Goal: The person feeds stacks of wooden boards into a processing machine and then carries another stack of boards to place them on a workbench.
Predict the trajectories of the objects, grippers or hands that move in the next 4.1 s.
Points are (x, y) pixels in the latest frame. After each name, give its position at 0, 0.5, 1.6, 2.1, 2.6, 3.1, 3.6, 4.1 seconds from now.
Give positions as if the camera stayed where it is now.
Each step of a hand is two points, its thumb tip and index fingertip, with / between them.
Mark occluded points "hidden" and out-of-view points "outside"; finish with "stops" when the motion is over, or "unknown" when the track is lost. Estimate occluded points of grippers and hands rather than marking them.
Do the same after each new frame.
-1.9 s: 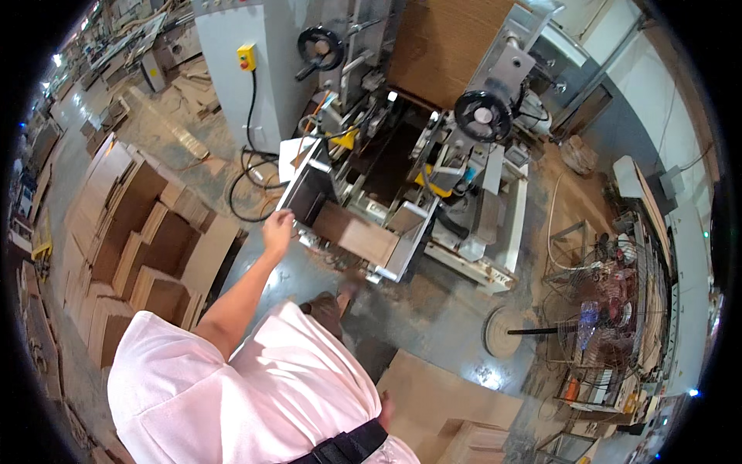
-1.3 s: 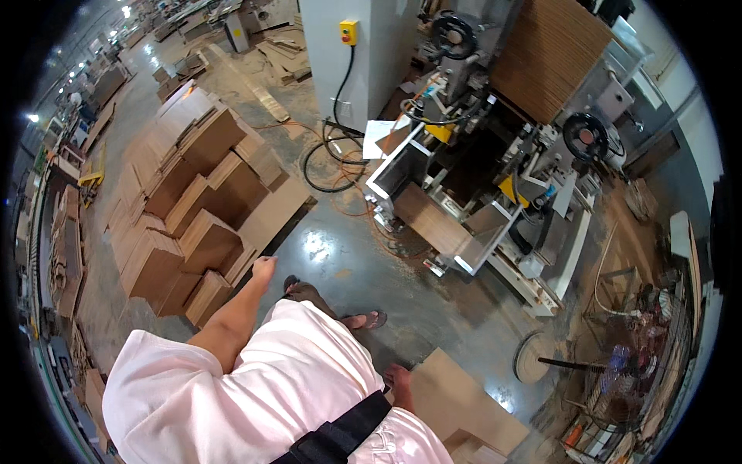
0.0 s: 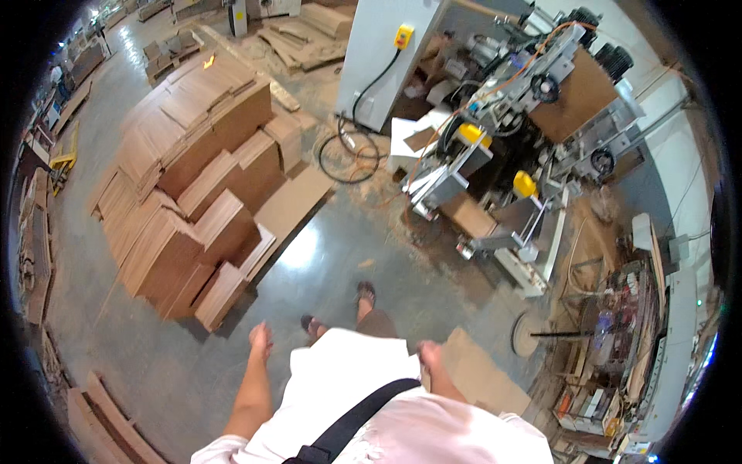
left hand: (264, 323)/(266, 324) (270, 316)/(271, 318) (462, 173)/(444, 163) stops
right hand: (420, 345)/(418, 345) (413, 368)/(422, 362) (497, 238)/(498, 235) (500, 245)/(503, 243) (501, 242)/(503, 241) (501, 235)/(502, 235) stops

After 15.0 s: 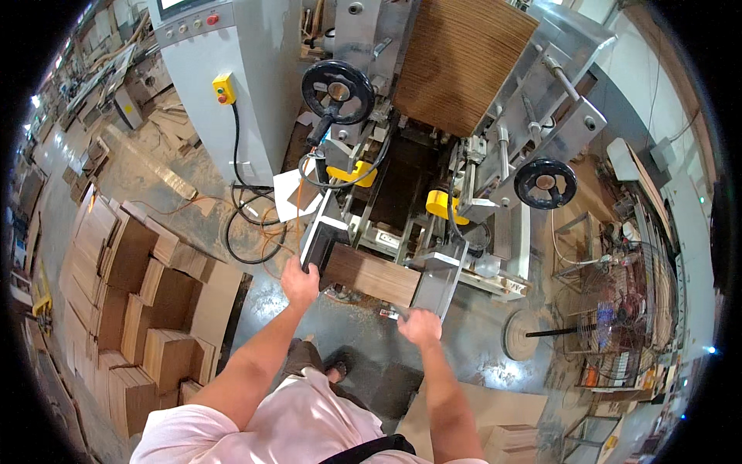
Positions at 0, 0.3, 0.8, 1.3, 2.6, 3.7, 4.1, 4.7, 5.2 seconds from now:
small stack of wooden boards: (190, 392) (190, 392) (190, 392) (190, 392) (190, 392) (195, 407) (198, 403) (203, 400) (170, 421)
left hand: (309, 267)/(299, 261) (318, 262)/(306, 259) (263, 368)/(257, 363) outside (193, 455)/(198, 454) (195, 430)/(197, 434) (199, 422)/(203, 426) (205, 423)/(212, 424) (159, 458)/(160, 450)
right hand: (400, 321)/(409, 320) (404, 319)/(414, 317) (407, 311)/(418, 307) (344, 368)/(345, 364) (242, 383)/(249, 379) (195, 380)/(205, 368) (187, 376)/(199, 371) (187, 367)/(198, 369) (166, 372)/(178, 377)

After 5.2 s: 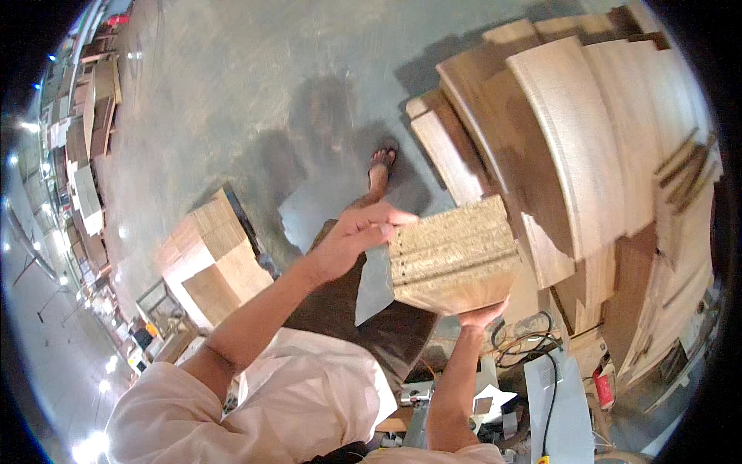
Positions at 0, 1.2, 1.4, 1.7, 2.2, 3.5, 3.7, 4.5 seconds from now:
small stack of wooden boards: (452, 261) outside outside outside (488, 441) outside outside outside
left hand: (394, 232)/(414, 224) outside outside outside (590, 317)/(596, 302) outside outside/(444, 463) outside
right hand: (509, 293)/(492, 271) (505, 417)/(515, 387) (498, 420)/(511, 389) (476, 420)/(492, 391) outside/(454, 437) outside outside outside

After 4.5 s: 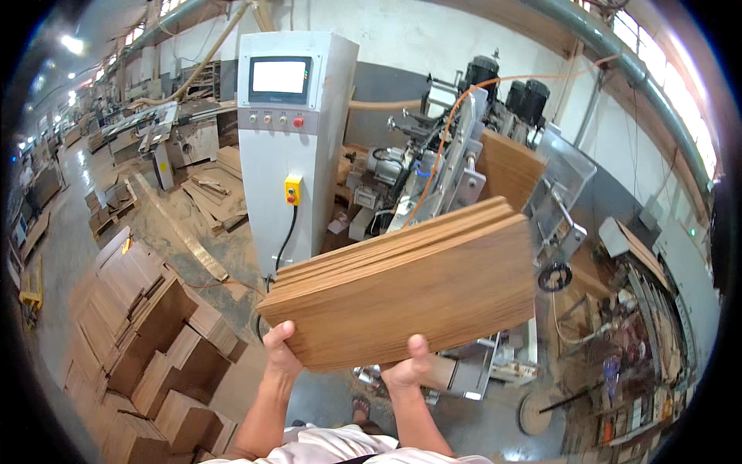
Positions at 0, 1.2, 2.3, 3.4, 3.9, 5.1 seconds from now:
small stack of wooden boards: (403, 290) (527, 128) (518, 133) hidden hidden hidden
left hand: (292, 321)/(304, 291) (288, 423)/(295, 430) (295, 418)/(301, 424) (262, 420)/(265, 428) (256, 417)/(255, 421) (382, 317)/(375, 318)
right hand: (421, 341)/(416, 305) (544, 118)/(535, 135) (511, 114)/(528, 108) (464, 297)/(466, 295) (470, 385)/(472, 383) outside

